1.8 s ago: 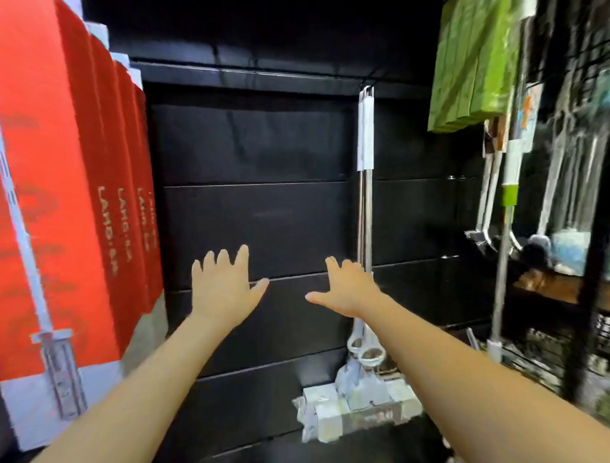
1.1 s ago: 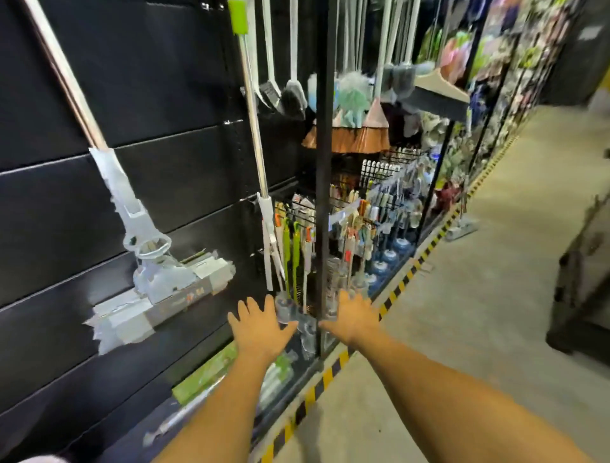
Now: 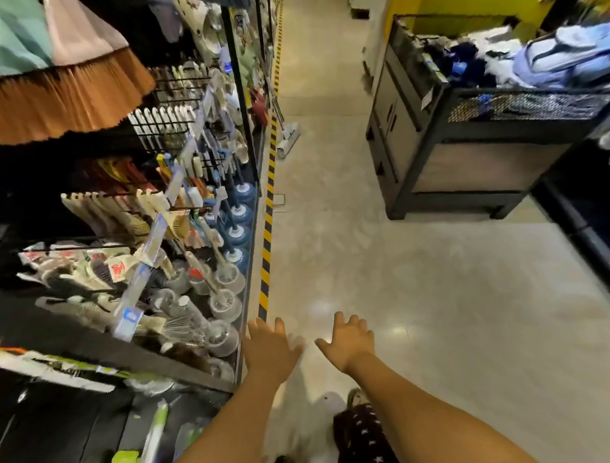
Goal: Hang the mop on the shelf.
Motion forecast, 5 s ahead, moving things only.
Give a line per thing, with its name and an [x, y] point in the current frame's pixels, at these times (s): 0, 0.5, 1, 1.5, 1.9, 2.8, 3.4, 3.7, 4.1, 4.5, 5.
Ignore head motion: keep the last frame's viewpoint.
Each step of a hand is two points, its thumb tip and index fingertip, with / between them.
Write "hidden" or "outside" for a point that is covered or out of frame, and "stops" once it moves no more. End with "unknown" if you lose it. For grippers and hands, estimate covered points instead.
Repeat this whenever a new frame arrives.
white sponge mop with steel pole: [273, 97] [273, 97] [273, 97] [273, 97] [273, 97] [273, 97] [247, 89] [247, 90] [258, 96] [262, 94] [258, 85]
left hand: [304, 342]/[276, 324] [353, 207]/[328, 197] [360, 159]/[338, 155] [331, 93]/[316, 91] [333, 74]/[318, 74] [286, 22]/[272, 25] outside/[238, 4] outside outside outside outside
right hand: [316, 337]/[336, 320] [369, 199]/[384, 192] [373, 168]/[386, 162] [338, 93]/[348, 90] [346, 78]/[355, 76] [298, 28]/[300, 25] [274, 24]/[274, 25] [264, 11]/[262, 12] [258, 5]/[252, 8] [264, 3]/[266, 4] outside

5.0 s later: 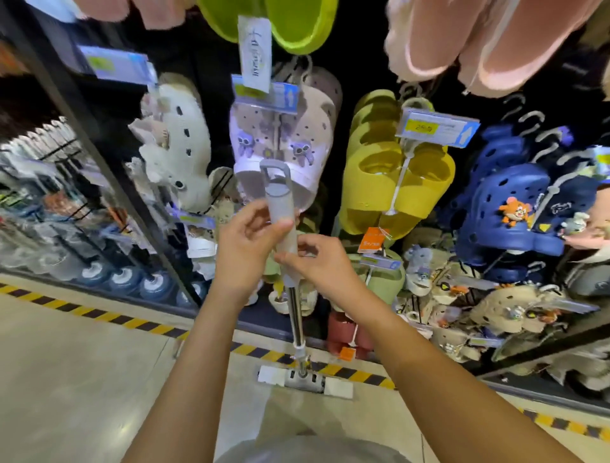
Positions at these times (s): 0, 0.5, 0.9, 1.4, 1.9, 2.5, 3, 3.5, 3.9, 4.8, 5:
white sponge mop with steel pole: [295, 307] [167, 323] [46, 351] outside outside outside outside outside outside outside outside
left hand: [291, 223]/[292, 208] [65, 242]/[37, 220] outside outside outside outside outside outside outside outside outside
right hand: [278, 254]/[282, 252] [85, 289]/[87, 279] outside outside outside outside outside outside outside outside outside

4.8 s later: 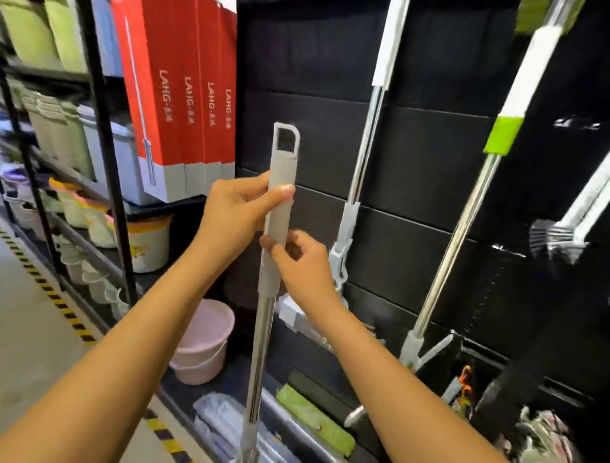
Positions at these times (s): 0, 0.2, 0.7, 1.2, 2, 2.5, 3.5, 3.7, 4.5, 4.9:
white sponge mop with steel pole: [260, 353] [279, 299] [327, 202] [354, 137] [382, 119] [379, 137] [377, 161] [375, 165] [379, 195] [379, 195]
left hand: [289, 187]/[295, 176] [290, 130]/[295, 117] [310, 24]/[318, 27] outside outside outside [382, 31]/[386, 11] [372, 48]/[372, 37] [213, 230]/[211, 209] [101, 333]/[99, 311]
right hand: [261, 240]/[266, 245] [271, 180]/[275, 189] [293, 73]/[293, 82] outside/[321, 19] outside [364, 22]/[368, 47] [377, 43]/[376, 55] [368, 56]/[372, 56] [242, 229]/[265, 222] [137, 326]/[163, 314]

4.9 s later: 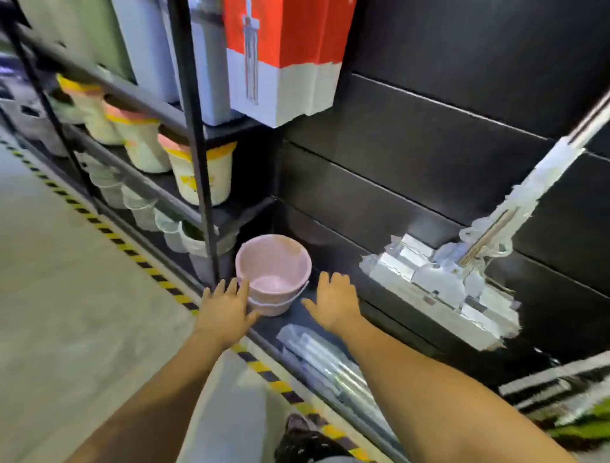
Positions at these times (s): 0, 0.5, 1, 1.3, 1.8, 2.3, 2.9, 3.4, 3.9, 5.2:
left hand: [259, 307]/[242, 274] [118, 413]/[75, 397] outside outside unknown
right hand: [300, 299]/[320, 281] [163, 380]/[174, 344] [10, 424]/[0, 399] outside outside unknown

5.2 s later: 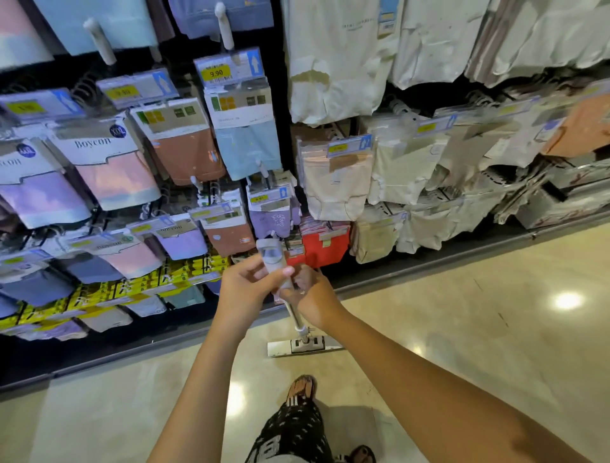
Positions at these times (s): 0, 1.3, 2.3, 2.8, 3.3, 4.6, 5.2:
white sponge mop with steel pole: [291, 307] [412, 389] outside hidden hidden hidden hidden
left hand: [288, 272]/[288, 271] outside unknown
right hand: [275, 295]/[284, 288] [471, 400]/[496, 405] unknown

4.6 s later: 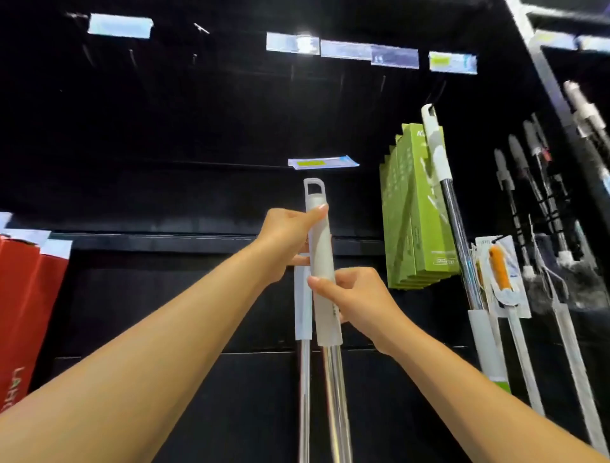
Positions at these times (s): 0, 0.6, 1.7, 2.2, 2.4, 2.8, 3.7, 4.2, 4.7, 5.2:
white sponge mop with steel pole: [335, 396] [323, 372] [304, 401] [302, 402] [303, 399] [308, 396] [311, 387] [309, 399] [304, 453] outside
left hand: [326, 206]/[320, 223] [326, 219]/[318, 232] [310, 294]/[308, 284] [296, 301]/[310, 308] [303, 305]/[315, 311] [296, 308]/[305, 306] [307, 295]/[296, 277] [304, 301]/[297, 287] [308, 404]/[295, 382] outside
right hand: [305, 277]/[311, 293] [303, 276]/[306, 287] [304, 308]/[298, 314] [322, 308]/[304, 311] [313, 307]/[295, 311] [314, 308]/[304, 311] [308, 295]/[303, 293] [308, 301]/[306, 291] [310, 401]/[318, 377] outside

